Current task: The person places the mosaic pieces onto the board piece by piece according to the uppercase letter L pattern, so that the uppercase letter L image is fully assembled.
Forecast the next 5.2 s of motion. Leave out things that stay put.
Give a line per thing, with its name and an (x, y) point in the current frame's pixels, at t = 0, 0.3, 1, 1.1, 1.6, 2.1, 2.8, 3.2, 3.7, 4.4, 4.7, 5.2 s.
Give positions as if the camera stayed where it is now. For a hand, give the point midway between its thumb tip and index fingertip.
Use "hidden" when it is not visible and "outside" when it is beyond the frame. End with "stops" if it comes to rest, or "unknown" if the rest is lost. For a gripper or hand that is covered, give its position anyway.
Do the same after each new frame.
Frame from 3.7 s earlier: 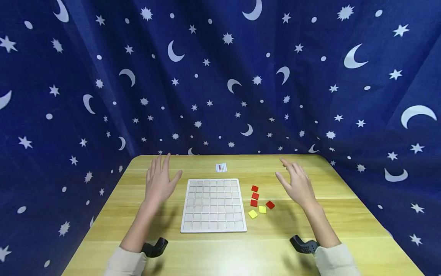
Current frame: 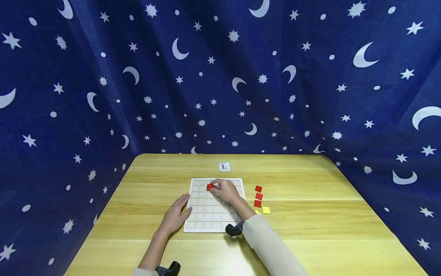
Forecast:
red square tile: (258, 189) (258, 189) (258, 189) (258, 189) (258, 189) (260, 187) (252, 182) (230, 188) (210, 192) stops
right hand: (214, 188) (214, 189) (230, 186) (237, 185) (265, 184) (267, 189) (258, 183) (236, 190) (216, 193) (214, 196) (214, 195) (229, 196)

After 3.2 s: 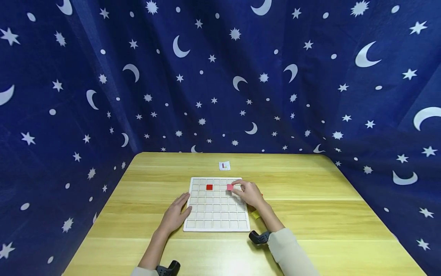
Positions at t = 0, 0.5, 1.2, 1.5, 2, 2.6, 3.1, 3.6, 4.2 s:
red square tile: (230, 187) (210, 191) stops
red square tile: (259, 196) (259, 196) (259, 196) (259, 196) (259, 196) (259, 196) (261, 194) (259, 190) (229, 200)
right hand: (236, 189) (216, 192) (214, 195) (214, 195) (229, 195) (260, 194) (267, 195) (266, 192) (235, 202)

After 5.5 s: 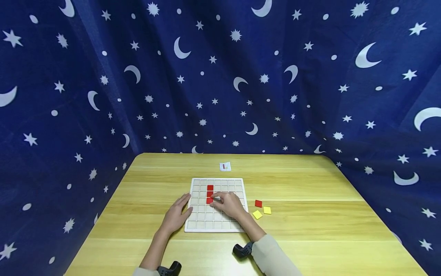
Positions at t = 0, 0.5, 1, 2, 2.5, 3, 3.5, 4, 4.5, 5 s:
red square tile: (258, 204) (258, 204) (258, 204) (246, 201) (219, 209) (209, 208) stops
right hand: (215, 202) (234, 202) (263, 203) (252, 204) (224, 211) (214, 210) (214, 210) (242, 211) (263, 215) (264, 215)

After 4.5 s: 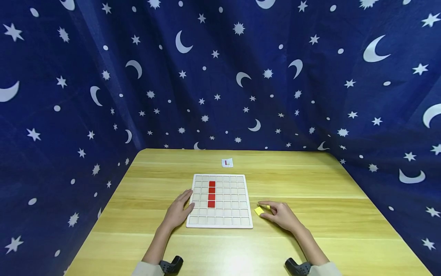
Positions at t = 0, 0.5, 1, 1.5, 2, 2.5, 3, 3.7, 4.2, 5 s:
yellow square tile: (259, 211) (260, 209) (254, 203) (236, 203) (222, 202) stops
yellow square tile: (270, 207) (270, 207) (270, 207) (270, 207) (270, 207) (270, 207) (270, 207) (270, 206) (270, 206) (258, 202)
right hand: (265, 212) (266, 212) (260, 206) (242, 207) (227, 205) (224, 206) (228, 207) (261, 204) (277, 209) (265, 206)

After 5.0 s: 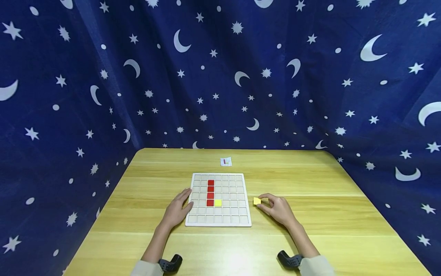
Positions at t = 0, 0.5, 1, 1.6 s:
yellow square tile: (257, 201) (233, 202) (226, 202) (226, 203)
right hand: (264, 204) (238, 205) (231, 205) (233, 206)

